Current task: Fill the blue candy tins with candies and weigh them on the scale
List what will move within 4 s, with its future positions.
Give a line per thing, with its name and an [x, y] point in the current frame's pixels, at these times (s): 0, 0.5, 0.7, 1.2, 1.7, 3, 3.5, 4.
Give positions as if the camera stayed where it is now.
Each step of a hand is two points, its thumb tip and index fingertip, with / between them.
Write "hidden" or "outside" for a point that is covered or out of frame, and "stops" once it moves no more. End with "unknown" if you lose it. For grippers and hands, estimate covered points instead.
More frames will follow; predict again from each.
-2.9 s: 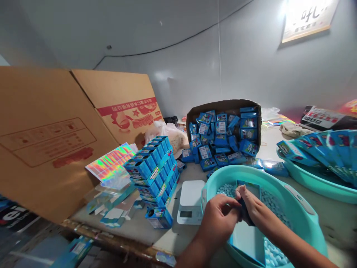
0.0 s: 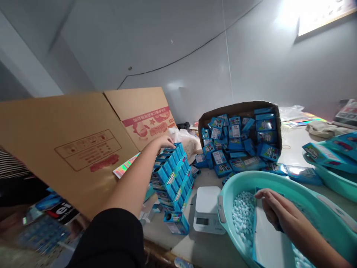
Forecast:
right hand: [263, 191]/[256, 198] [255, 194]/[256, 205] [256, 194]/[257, 205] [271, 184]/[273, 201] [273, 180]/[268, 194] [257, 188]/[263, 203] [265, 179]/[255, 192] [265, 182]/[246, 189]

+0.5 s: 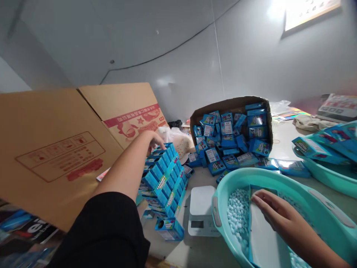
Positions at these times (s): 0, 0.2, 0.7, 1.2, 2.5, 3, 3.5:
right hand: [251, 197]/[253, 207] [253, 196]/[254, 207] [268, 184]/[270, 202] [270, 181]/[265, 194] [254, 190]/[259, 204] [262, 180]/[251, 194] [262, 183]/[242, 190]

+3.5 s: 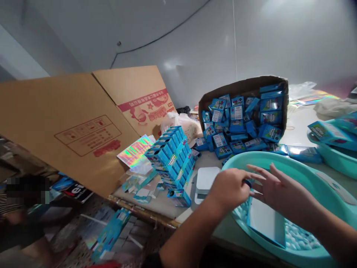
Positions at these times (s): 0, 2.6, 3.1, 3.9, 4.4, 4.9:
left hand: [245, 185]/[254, 184] [141, 186]/[138, 185] [233, 179]/[243, 191] [164, 141]/[162, 140] [163, 147]/[157, 142] [199, 147]/[196, 155]

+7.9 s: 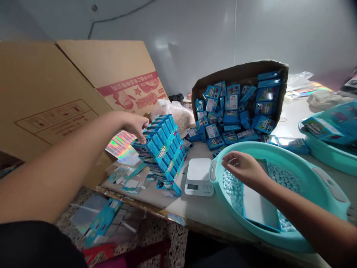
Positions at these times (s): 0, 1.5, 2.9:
blue candy tin: [169, 188] [167, 183] [195, 162]
left hand: [143, 141]/[145, 129] [178, 183]/[157, 176] [176, 169]/[147, 165]
right hand: [222, 164]/[223, 164] [223, 168]/[225, 171] [227, 163]/[229, 166]

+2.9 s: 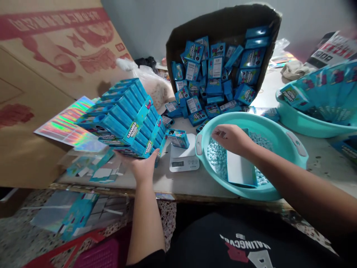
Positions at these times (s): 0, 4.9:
stack of trays of blue candy tins: [126, 121] [69, 122]
left hand: [156, 150]/[116, 149] [45, 118]/[17, 116]
right hand: [213, 136]/[215, 139] [73, 79]/[79, 92]

